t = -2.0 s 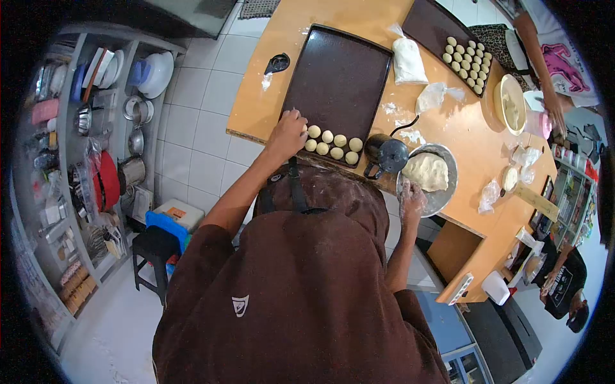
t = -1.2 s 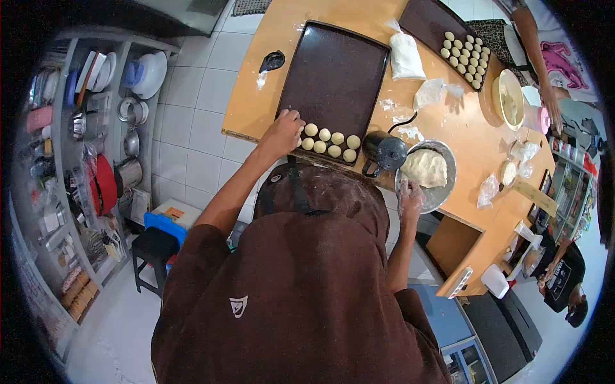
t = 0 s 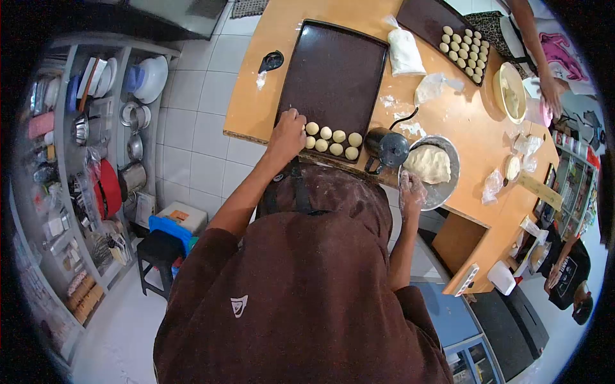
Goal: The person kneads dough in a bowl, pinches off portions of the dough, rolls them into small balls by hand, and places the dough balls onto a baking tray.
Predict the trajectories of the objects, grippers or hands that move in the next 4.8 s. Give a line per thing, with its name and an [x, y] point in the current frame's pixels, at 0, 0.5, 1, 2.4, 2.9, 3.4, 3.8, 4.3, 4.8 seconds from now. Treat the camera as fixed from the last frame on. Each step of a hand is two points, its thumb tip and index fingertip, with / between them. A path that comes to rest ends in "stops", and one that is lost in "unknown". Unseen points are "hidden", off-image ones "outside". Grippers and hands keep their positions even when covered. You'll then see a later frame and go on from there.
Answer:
left hand: [300, 132]/[303, 123] [300, 135]/[298, 115] [302, 132]/[302, 120] [298, 138]/[294, 114] [301, 134]/[297, 109] [303, 136]/[300, 115] [304, 138]/[301, 103] [307, 140]/[307, 101] [304, 139]/[295, 99]

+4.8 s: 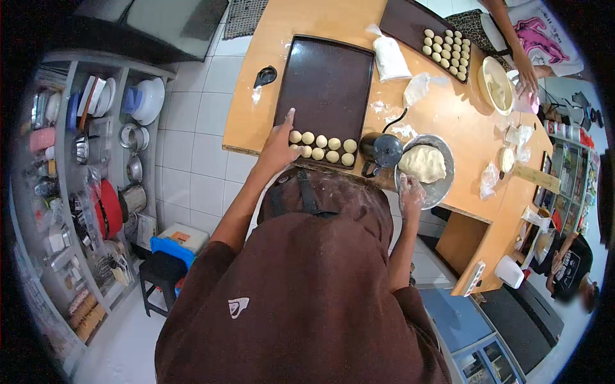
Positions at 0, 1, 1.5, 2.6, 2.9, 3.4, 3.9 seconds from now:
small dough ball: hidden hidden [466, 200] hidden hidden hidden [445, 200]
left hand: [301, 147]/[290, 109] [482, 187]/[486, 184] [461, 178]/[471, 167] [477, 194]/[482, 174] [466, 187]/[474, 177] [463, 196]/[471, 191] [435, 180]/[448, 184]
right hand: [403, 176]/[405, 178] [484, 188]/[494, 164] [469, 190]/[474, 156] [472, 227]/[476, 188] [468, 219]/[473, 179] [461, 217]/[466, 180] [447, 210]/[455, 192]

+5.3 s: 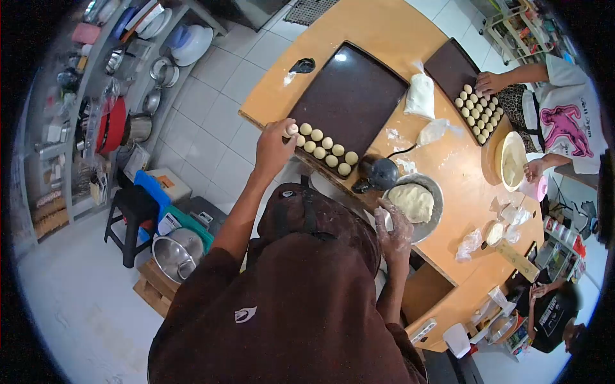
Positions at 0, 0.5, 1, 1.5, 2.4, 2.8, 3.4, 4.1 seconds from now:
left hand: [295, 137]/[292, 122] [293, 127]/[297, 115] [291, 126]/[296, 116] [292, 123]/[293, 116] [297, 128]/[298, 117] [296, 126]/[299, 116] [295, 126]/[299, 116] [315, 125]/[322, 91]
right hand: [380, 212]/[383, 202] [370, 198]/[377, 191] [368, 193]/[375, 187] [363, 198]/[370, 192] [362, 199]/[368, 194] [363, 199]/[368, 193] [365, 201]/[370, 194] [402, 229]/[415, 226]

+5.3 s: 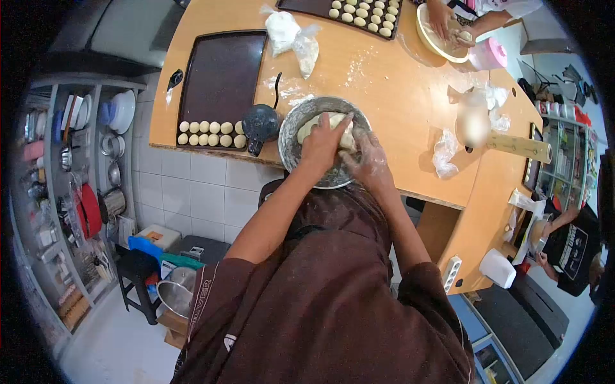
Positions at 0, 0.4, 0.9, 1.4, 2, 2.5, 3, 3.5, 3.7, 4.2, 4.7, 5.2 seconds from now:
small piece of dough: hidden hidden hidden hidden [356, 158] [368, 170] [364, 156] [346, 138] [351, 142] [368, 156] [354, 159] [340, 162]
left hand: [332, 150]/[350, 116] [334, 155]/[355, 119] [333, 156]/[356, 122] [332, 151]/[355, 120] [335, 157]/[355, 119] [336, 155]/[354, 118] [357, 133]/[369, 125] [354, 115]/[372, 117] [367, 128]/[392, 130] [364, 107]/[396, 101] [362, 129]/[392, 111] [334, 122]/[374, 100]
right hand: [349, 152]/[352, 139] [349, 154]/[349, 143] [350, 169]/[353, 155] [349, 166]/[346, 147] [353, 161]/[353, 153] [371, 166]/[371, 165] [366, 162]/[368, 144] [324, 179]/[346, 121] [352, 138]/[368, 82] [365, 132]/[391, 74] [357, 144]/[388, 74] [315, 163]/[344, 91]

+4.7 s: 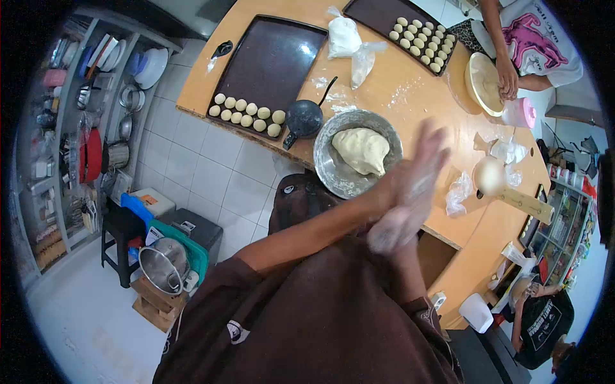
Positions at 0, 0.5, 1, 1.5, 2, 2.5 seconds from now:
small piece of dough: [407, 180] [396, 179] [388, 176] [380, 174] [370, 170] [360, 165]
left hand: [415, 155]/[439, 146] [406, 143]/[434, 133] [379, 147]/[410, 100] [369, 119]/[408, 123] [381, 164]/[403, 158] [345, 114]/[393, 112]
right hand: [420, 168]/[454, 115] [374, 174]/[415, 118] [354, 197]/[392, 123] [358, 169]/[401, 109] [325, 180]/[368, 129] [305, 167]/[328, 114]

